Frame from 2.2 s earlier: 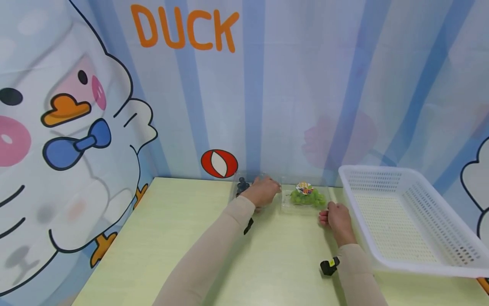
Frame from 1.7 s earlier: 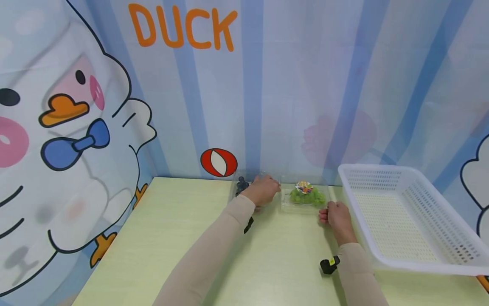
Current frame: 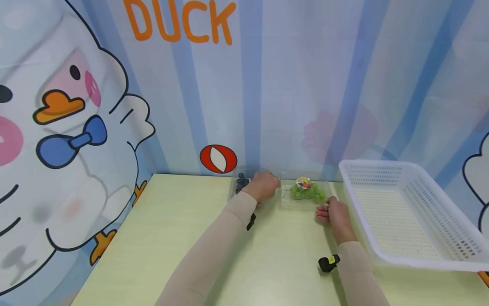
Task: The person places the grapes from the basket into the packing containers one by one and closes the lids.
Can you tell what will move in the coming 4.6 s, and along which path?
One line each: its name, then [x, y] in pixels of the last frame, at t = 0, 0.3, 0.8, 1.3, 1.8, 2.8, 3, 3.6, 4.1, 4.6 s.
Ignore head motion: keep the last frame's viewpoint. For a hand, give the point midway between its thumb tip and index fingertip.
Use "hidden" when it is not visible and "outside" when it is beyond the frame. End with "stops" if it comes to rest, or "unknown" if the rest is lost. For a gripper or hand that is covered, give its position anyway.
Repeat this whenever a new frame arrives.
right hand: [319, 198] [317, 200] [310, 199] [300, 198] [293, 197] [280, 196] stops

